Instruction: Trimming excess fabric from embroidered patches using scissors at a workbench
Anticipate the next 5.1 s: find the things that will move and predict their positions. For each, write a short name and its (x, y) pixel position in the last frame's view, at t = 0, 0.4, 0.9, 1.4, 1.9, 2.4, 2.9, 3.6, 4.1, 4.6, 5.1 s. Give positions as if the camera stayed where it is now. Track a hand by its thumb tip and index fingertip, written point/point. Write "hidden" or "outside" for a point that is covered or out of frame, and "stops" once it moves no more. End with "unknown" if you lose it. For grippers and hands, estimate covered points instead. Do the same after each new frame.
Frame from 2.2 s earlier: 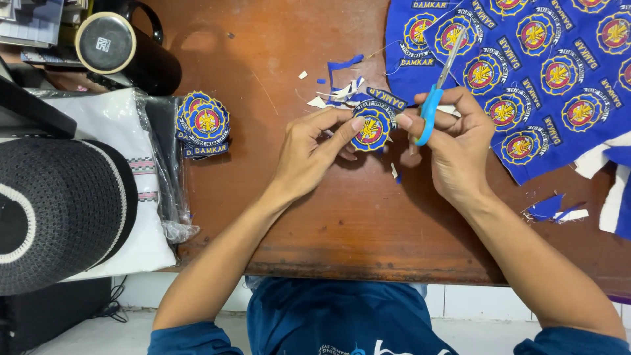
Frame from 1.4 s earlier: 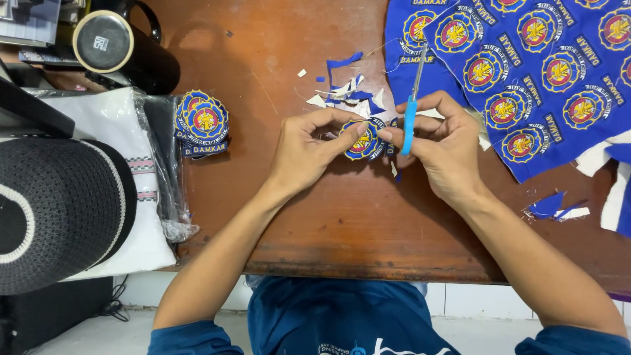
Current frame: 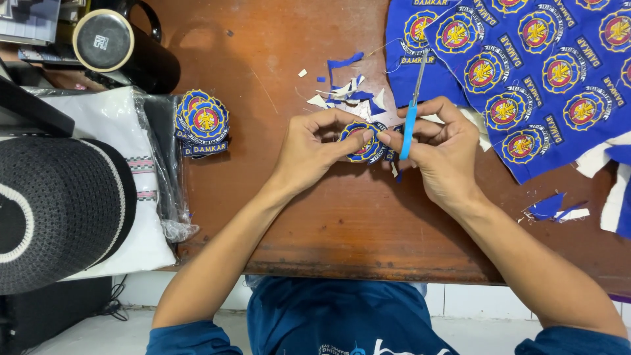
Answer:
blue-handled scissors: (413, 105) (411, 100) (377, 147) (378, 145) (379, 144) (378, 143) (377, 141) stops
round embroidered DAMKAR patch: (365, 142) (347, 116) (331, 108) (332, 109) (332, 110) (333, 111) (330, 108) (327, 105) (328, 104) (329, 107) (331, 109)
left hand: (370, 137)/(367, 122) (360, 119)/(353, 105) (340, 112)/(333, 103) (341, 114)/(333, 110) (341, 114)/(334, 110) (340, 114)/(336, 113) (336, 113)/(330, 112) (344, 107)/(338, 97) (341, 107)/(336, 98) (338, 109)/(332, 105) (335, 111)/(331, 106)
right hand: (373, 138)/(400, 119) (383, 133)/(400, 117) (383, 185)/(379, 170) (388, 181)/(382, 169) (391, 178)/(384, 170) (389, 178)/(383, 168) (393, 170)/(378, 167) (388, 168)/(373, 161) (391, 168)/(377, 164) (389, 167)/(376, 164) (379, 176)/(378, 166)

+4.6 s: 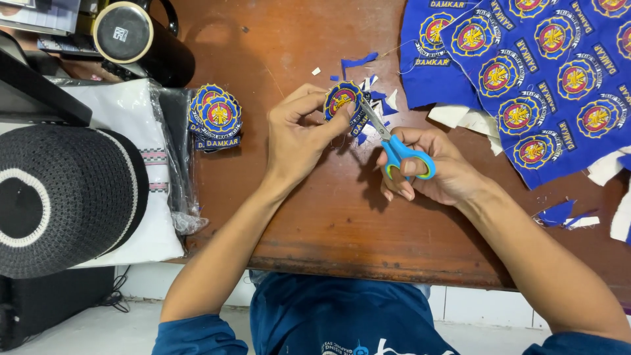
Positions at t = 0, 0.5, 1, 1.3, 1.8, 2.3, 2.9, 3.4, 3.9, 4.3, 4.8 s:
blue-handled scissors: (389, 139) (386, 141) (384, 140) (385, 140) (385, 142) (380, 139) stops
left hand: (353, 108)/(347, 104) (350, 110)/(347, 105) (348, 108)/(345, 105) (349, 111)/(347, 107) (347, 110)/(341, 111) (351, 108)/(343, 107) (353, 98)/(349, 93) (348, 95)/(344, 94) stops
right hand: (403, 167)/(389, 164) (391, 176)/(390, 167) (388, 172)/(386, 165) (391, 175)/(391, 162) (383, 179)/(388, 161) (381, 174)/(383, 158) (375, 175)/(376, 156) (372, 178)/(374, 160) (382, 170)/(374, 159) stops

